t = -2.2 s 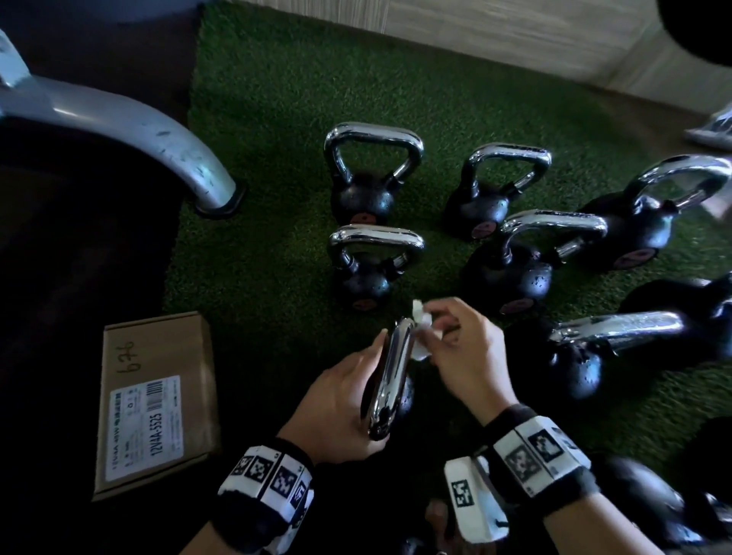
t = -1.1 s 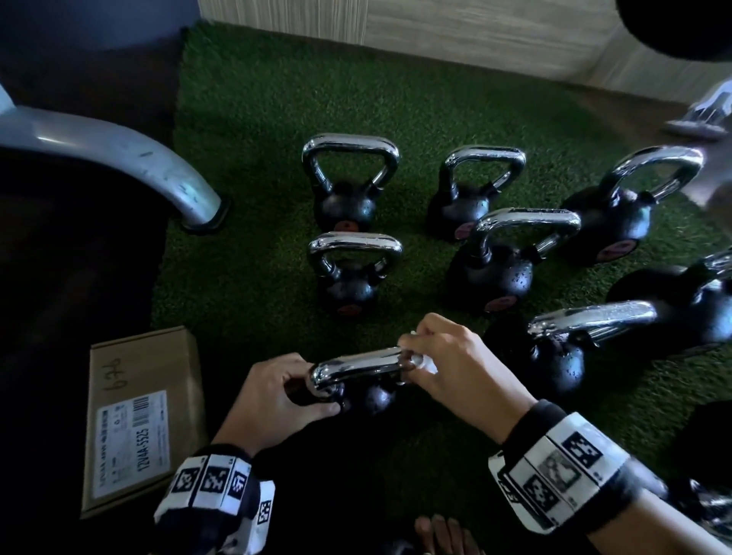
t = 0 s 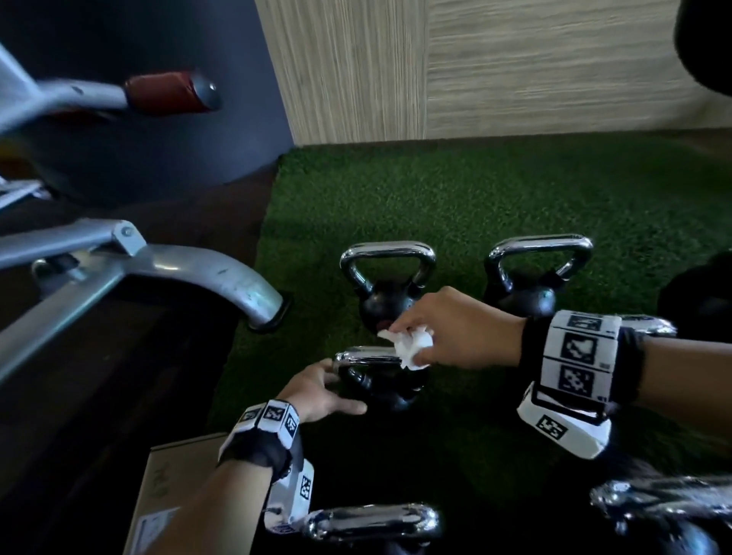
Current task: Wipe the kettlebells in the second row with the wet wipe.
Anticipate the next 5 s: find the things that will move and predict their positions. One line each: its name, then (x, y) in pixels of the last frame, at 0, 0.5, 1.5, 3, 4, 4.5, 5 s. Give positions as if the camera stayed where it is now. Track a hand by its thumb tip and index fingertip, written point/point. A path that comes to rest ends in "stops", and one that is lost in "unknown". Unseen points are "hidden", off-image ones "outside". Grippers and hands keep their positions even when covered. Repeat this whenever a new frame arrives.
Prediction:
white wet wipe: (409, 344) (374, 336) (426, 360) (342, 321) (363, 354) (333, 365) (342, 366)
black kettlebell with chrome handle: (382, 377) (391, 374) (388, 376) (367, 381) (407, 378) (399, 379) (395, 373)
left hand: (369, 415)/(352, 375) (389, 406)/(379, 376) (380, 386)/(372, 386) (337, 309)/(351, 315) (357, 359)/(360, 342) (328, 368)/(333, 361) (349, 364)/(346, 364)
right hand: (411, 361)/(389, 333) (376, 343)/(372, 326) (443, 375)/(435, 363) (331, 328)/(342, 267) (394, 401)/(414, 374) (398, 400)/(415, 373) (433, 411)/(432, 397)

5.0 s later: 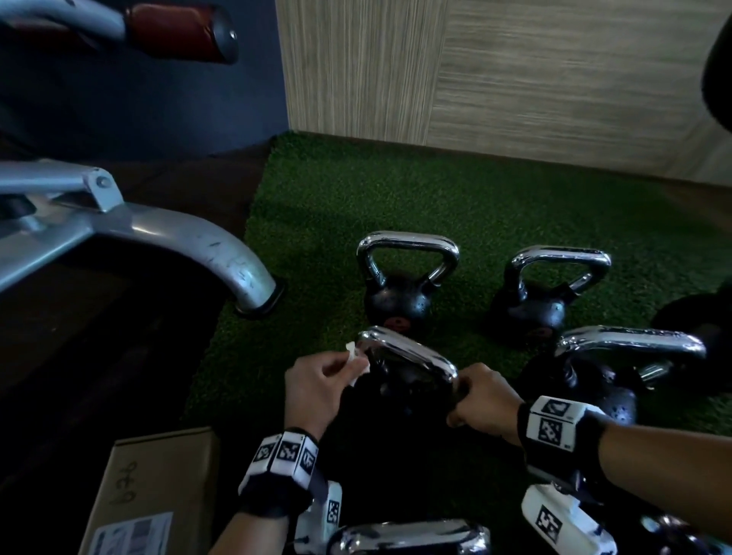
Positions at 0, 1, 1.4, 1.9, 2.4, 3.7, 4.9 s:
white wet wipe: (357, 362) (388, 329) (403, 349) (393, 414) (366, 340) (406, 350) (377, 330)
black kettlebell with chrome handle: (406, 374) (401, 376) (410, 377) (403, 378) (401, 375) (393, 371) (379, 358)
left hand: (365, 359)/(361, 359) (389, 323)/(390, 319) (406, 354)/(402, 346) (396, 423)/(392, 414) (363, 338)/(358, 334) (410, 409)/(403, 347) (401, 390)/(396, 350)
right hand: (450, 418)/(453, 402) (403, 391)/(394, 379) (400, 388)/(399, 387) (396, 394)/(396, 387) (402, 329)/(400, 313) (400, 356)/(404, 348) (379, 338)/(379, 323)

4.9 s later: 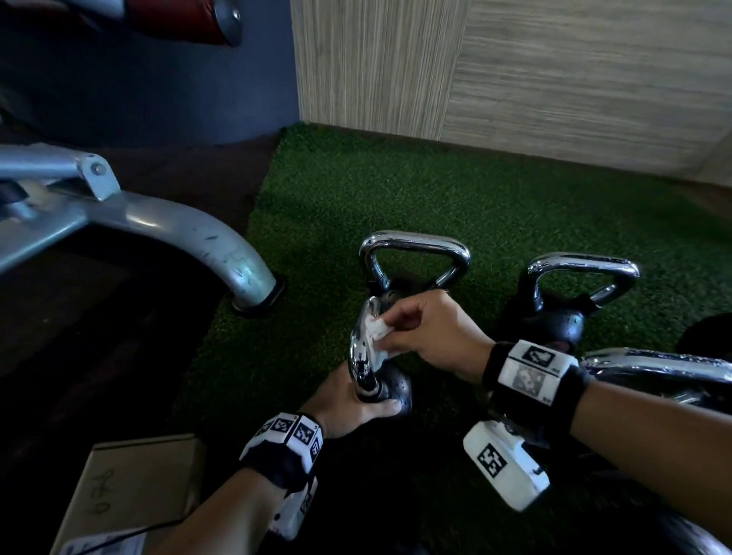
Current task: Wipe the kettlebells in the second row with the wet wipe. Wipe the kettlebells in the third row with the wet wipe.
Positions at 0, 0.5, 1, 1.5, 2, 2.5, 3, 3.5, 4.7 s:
white wet wipe: (376, 340) (388, 401) (400, 405) (370, 368) (374, 366) (378, 363) (412, 421) (428, 419) (501, 255)
black kettlebell with chrome handle: (379, 368) (377, 368) (387, 384) (388, 384) (389, 387) (393, 389) (386, 386) (392, 378) (410, 386)
left hand: (400, 404)/(397, 361) (393, 415)/(394, 385) (405, 434)/(405, 369) (407, 433)/(404, 362) (409, 437)/(400, 367) (409, 438)/(409, 371) (382, 435)/(391, 363) (385, 351)/(399, 327) (330, 258)/(345, 270)
right hand: (378, 348)/(380, 332) (387, 394)/(378, 381) (393, 402)/(379, 397) (390, 382)/(390, 368) (403, 360)/(411, 347) (406, 357)/(410, 355) (413, 432)/(399, 420) (386, 419)/(408, 409) (518, 267)/(501, 249)

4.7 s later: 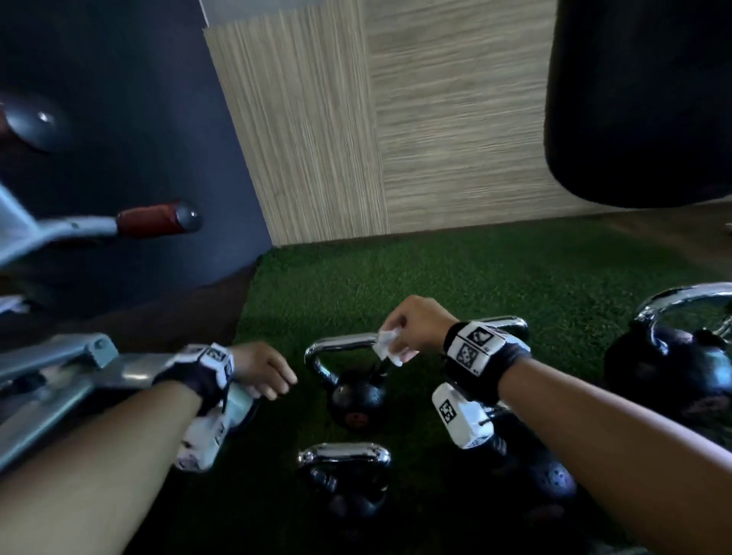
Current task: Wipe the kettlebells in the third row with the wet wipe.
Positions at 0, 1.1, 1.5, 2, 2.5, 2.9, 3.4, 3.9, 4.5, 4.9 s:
white wet wipe: (388, 346) (353, 326) (344, 339) (374, 337) (394, 346) (397, 364) (392, 383) (321, 337) (312, 335) (336, 341)
black kettlebell with chrome handle: (353, 383) (349, 378) (350, 378) (352, 379) (350, 379) (349, 378) (348, 377) (326, 374) (326, 374) (353, 378)
left hand: (271, 377)/(286, 382) (330, 399)/(335, 374) (349, 390)/(350, 367) (347, 378)/(349, 362) (345, 377)/(347, 361) (345, 378)/(347, 362) (342, 374)/(343, 381) (316, 331)/(332, 351) (313, 322)/(316, 322) (332, 338)/(337, 338)
right hand: (401, 352)/(388, 340) (355, 327)/(351, 312) (344, 341)/(346, 340) (369, 336)/(368, 331) (393, 350)/(392, 344) (397, 364)/(394, 358) (398, 388)/(394, 382) (329, 336)/(333, 325) (383, 331)/(378, 322) (365, 386)/(374, 371)

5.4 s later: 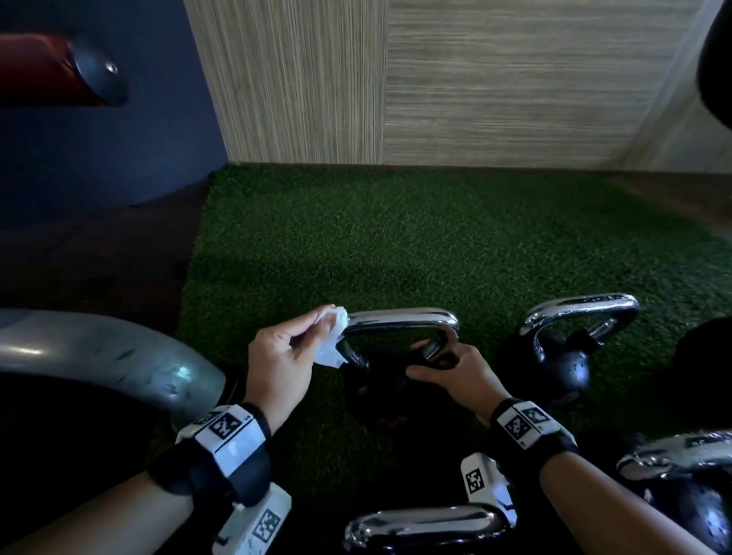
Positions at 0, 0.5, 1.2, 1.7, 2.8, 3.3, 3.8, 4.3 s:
white wet wipe: (331, 338) (330, 385) (350, 351) (376, 336) (385, 333) (379, 395) (367, 398) (363, 322)
black kettlebell with chrome handle: (395, 370) (392, 370) (396, 355) (391, 360) (391, 368) (395, 366) (398, 369) (382, 387)
left hand: (329, 321)/(331, 308) (332, 365)/(331, 352) (358, 328)/(354, 324) (380, 335)/(379, 322) (386, 327)/(382, 320) (385, 397)/(379, 383) (371, 392)/(366, 378) (356, 318)/(362, 322)
right hand: (408, 372)/(414, 353) (408, 374)/(413, 355) (429, 418)/(434, 399) (399, 382)/(397, 364) (395, 379)/(395, 355) (397, 383)/(396, 354) (407, 386)/(405, 363) (367, 356)/(363, 300)

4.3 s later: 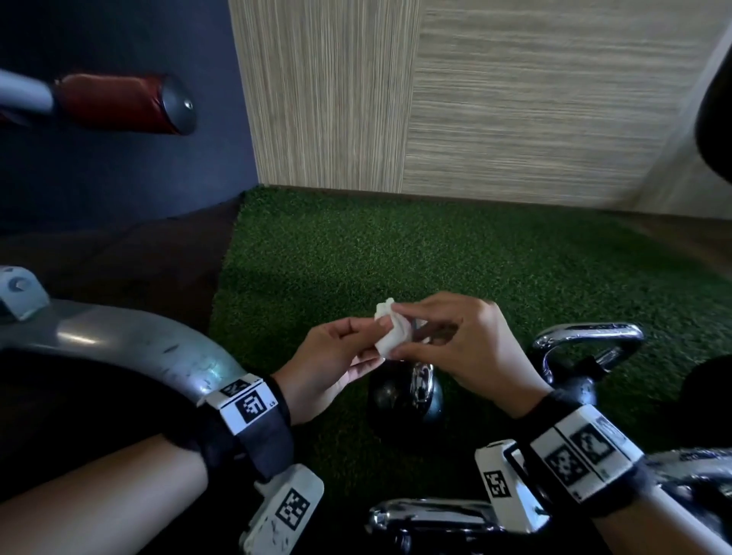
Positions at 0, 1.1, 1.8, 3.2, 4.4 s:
white wet wipe: (392, 328) (426, 348) (417, 309) (376, 372) (380, 349)
black kettlebell with chrome handle: (407, 386) (415, 370) (397, 364) (382, 356) (391, 368)
left hand: (386, 325)/(390, 329) (425, 409)/(427, 353) (406, 405)/(400, 364) (392, 388)/(394, 377) (393, 406)/(393, 355)
right hand: (394, 357)/(393, 309) (416, 349)/(420, 348) (415, 308)/(416, 307) (377, 375)/(376, 366) (372, 360)/(372, 353)

